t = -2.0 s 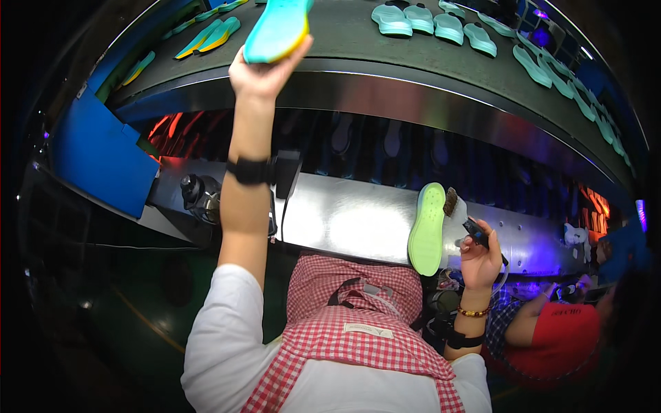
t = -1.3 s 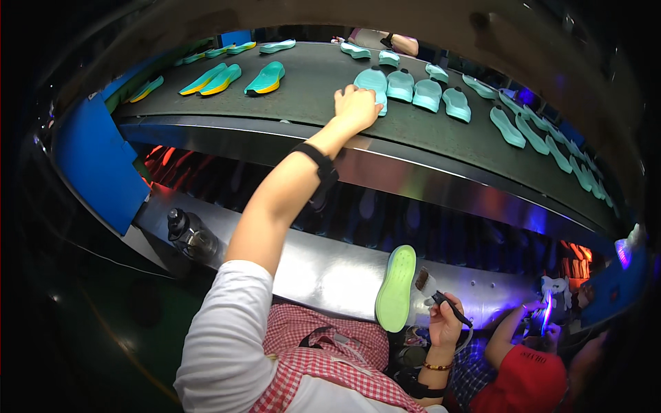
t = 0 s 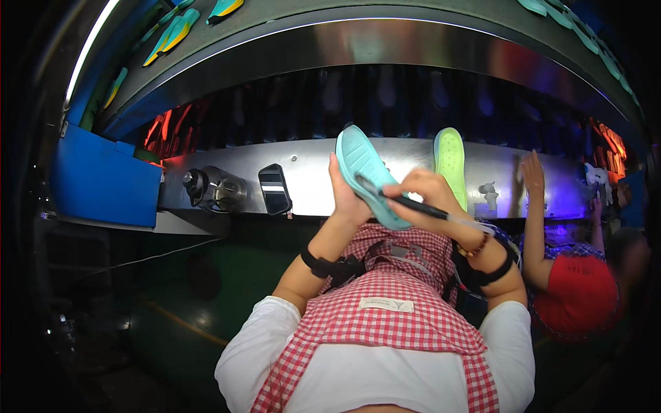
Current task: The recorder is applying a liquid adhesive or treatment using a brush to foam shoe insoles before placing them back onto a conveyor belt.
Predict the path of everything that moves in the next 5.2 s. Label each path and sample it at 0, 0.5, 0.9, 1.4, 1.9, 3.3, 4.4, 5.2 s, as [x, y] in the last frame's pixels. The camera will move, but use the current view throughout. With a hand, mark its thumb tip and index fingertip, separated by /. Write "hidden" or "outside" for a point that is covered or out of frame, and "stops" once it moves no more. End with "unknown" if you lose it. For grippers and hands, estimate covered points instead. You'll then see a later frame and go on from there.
light blue foam sole: [370, 178] [378, 184] [347, 160] [332, 150] [392, 145] [373, 176] [337, 135] [369, 120]
black-handled glue brush with tube: [408, 201] [426, 204] [433, 196] [430, 197] [429, 208] [426, 178] [423, 192] [426, 199]
left hand: [328, 157]/[370, 146] [333, 150]/[386, 143] [283, 149]/[344, 122] [256, 140]/[330, 104] [343, 156]/[377, 148] [317, 149]/[378, 139] [289, 130]/[346, 108] [318, 131]/[365, 116]
right hand: [395, 205]/[390, 193] [413, 220]/[403, 204] [421, 212]/[414, 196] [429, 207]/[420, 190] [416, 220]/[408, 203] [415, 192]/[411, 173] [429, 198]/[420, 182] [415, 212]/[408, 198]

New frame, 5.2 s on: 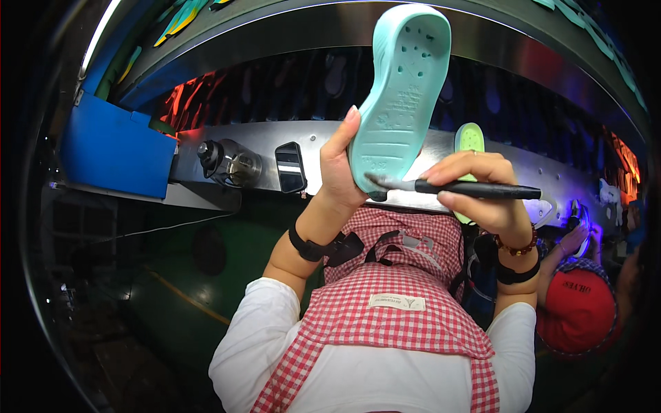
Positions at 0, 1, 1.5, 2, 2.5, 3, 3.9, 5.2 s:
light blue foam sole: [401, 101] [403, 170] [413, 140] [401, 133] [389, 129] [396, 138] [402, 145] [397, 144]
black-handled glue brush with tube: [450, 188] [466, 202] [433, 155] [425, 126] [411, 192] [410, 190] [451, 123] [471, 137]
left hand: [346, 107]/[394, 98] [380, 153]/[399, 162] [393, 140]/[409, 136] [388, 137]/[399, 132] [359, 128]/[390, 123] [361, 131]/[391, 130] [379, 139]/[406, 138] [368, 144]/[398, 134]
right hand: [438, 200]/[432, 184] [469, 212]/[455, 201] [419, 163]/[414, 161] [413, 136]/[411, 139] [418, 209]/[404, 193] [426, 216]/[412, 203] [444, 126]/[440, 115] [465, 145]/[457, 130]

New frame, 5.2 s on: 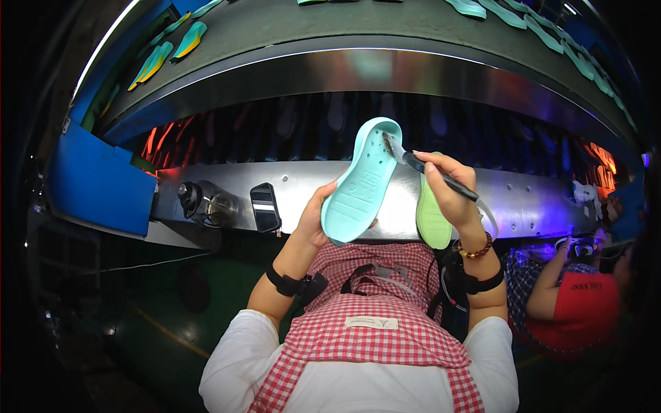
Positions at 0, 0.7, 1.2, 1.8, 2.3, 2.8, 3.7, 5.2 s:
light blue foam sole: [362, 181] [248, 14] [227, 24] stops
light blue foam sole: hidden outside outside outside [359, 10] [327, 128] [394, 187] [375, 211]
light blue foam sole: hidden outside outside outside [418, 10] [418, 10] hidden hidden
black-handled glue brush with tube: [428, 168] [478, 192] [484, 193] [479, 196] [485, 201] [477, 197] [458, 195] [417, 200]
left hand: [334, 183]/[361, 172] [219, 41]/[250, 24] outside [375, 15]/[358, 12] [340, 29]/[335, 15] [289, 146]/[344, 141] [400, 162]/[417, 169] [341, 178]/[382, 179]
right hand: [423, 176]/[414, 163] [501, 205]/[486, 185] [490, 195]/[484, 184] [481, 197]/[477, 187] [481, 206]/[482, 191] [475, 201]/[474, 189] [443, 195]/[444, 185] [412, 205]/[407, 191]

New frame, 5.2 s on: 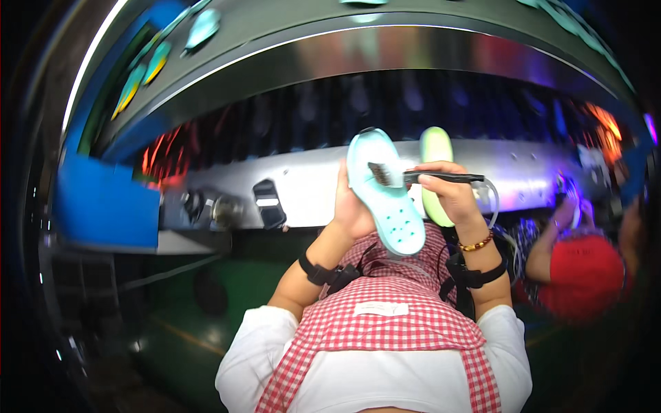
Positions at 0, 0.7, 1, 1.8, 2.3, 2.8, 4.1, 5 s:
light blue foam sole: [384, 192] [380, 171] [385, 181] hidden hidden hidden hidden hidden
black-handled glue brush with tube: [426, 177] [403, 180] [442, 166] [483, 162] [455, 156] [455, 167] [440, 165] [430, 174]
left hand: [345, 161]/[388, 158] [337, 149]/[380, 139] [337, 155]/[388, 147] unknown
right hand: [421, 182]/[414, 168] [396, 183]/[389, 171] [432, 174]/[426, 160] [459, 156]/[466, 148] [435, 161]/[441, 157] [431, 169]/[439, 164] [426, 164]/[427, 165] [417, 176]/[418, 171]

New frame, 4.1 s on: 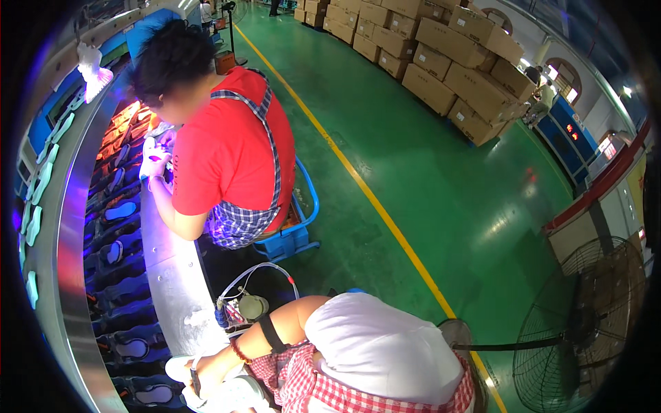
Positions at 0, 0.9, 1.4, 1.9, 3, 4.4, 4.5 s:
light blue foam sole: hidden hidden hidden hidden [250, 409] outside outside
black-handled glue brush with tube: [195, 380] [207, 391] [201, 387] [199, 384] [221, 398] [198, 405] [203, 411]
right hand: [201, 394]/[202, 391] [214, 404]/[210, 401] [213, 403]/[205, 400] [209, 399]/[202, 396] [231, 407]/[223, 410] [203, 410]/[195, 412] outside

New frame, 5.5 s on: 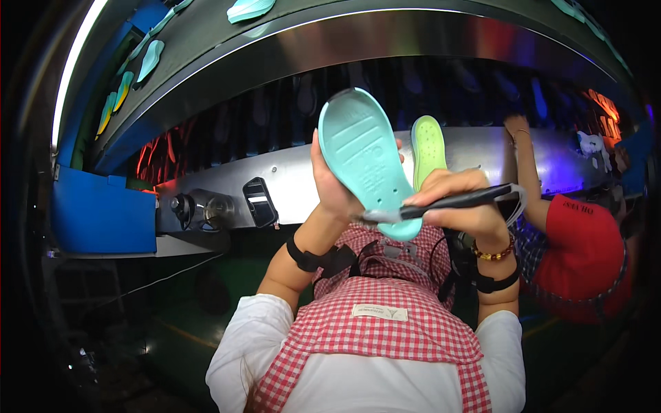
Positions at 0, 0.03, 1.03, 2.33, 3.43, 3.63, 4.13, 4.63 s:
light blue foam sole: [368, 162] [367, 161] [358, 157] [401, 139] [346, 165] [370, 179] [346, 165] [343, 149]
black-handled glue brush with tube: [436, 204] [441, 196] [431, 177] [421, 216] [449, 210] [429, 181] [423, 221] [418, 192]
left hand: [314, 131]/[379, 118] [312, 131]/[377, 116] [287, 140]/[361, 111] [352, 149]/[387, 146] [314, 136]/[371, 128] [316, 149]/[381, 141] [292, 149]/[358, 123] [285, 139]/[347, 112]
right hand: [422, 200]/[413, 182] [423, 196]/[416, 177] [416, 189]/[411, 165] [412, 231]/[401, 215] [445, 222]/[441, 201] [416, 187]/[413, 170] [392, 225]/[384, 212] [405, 206]/[398, 184]

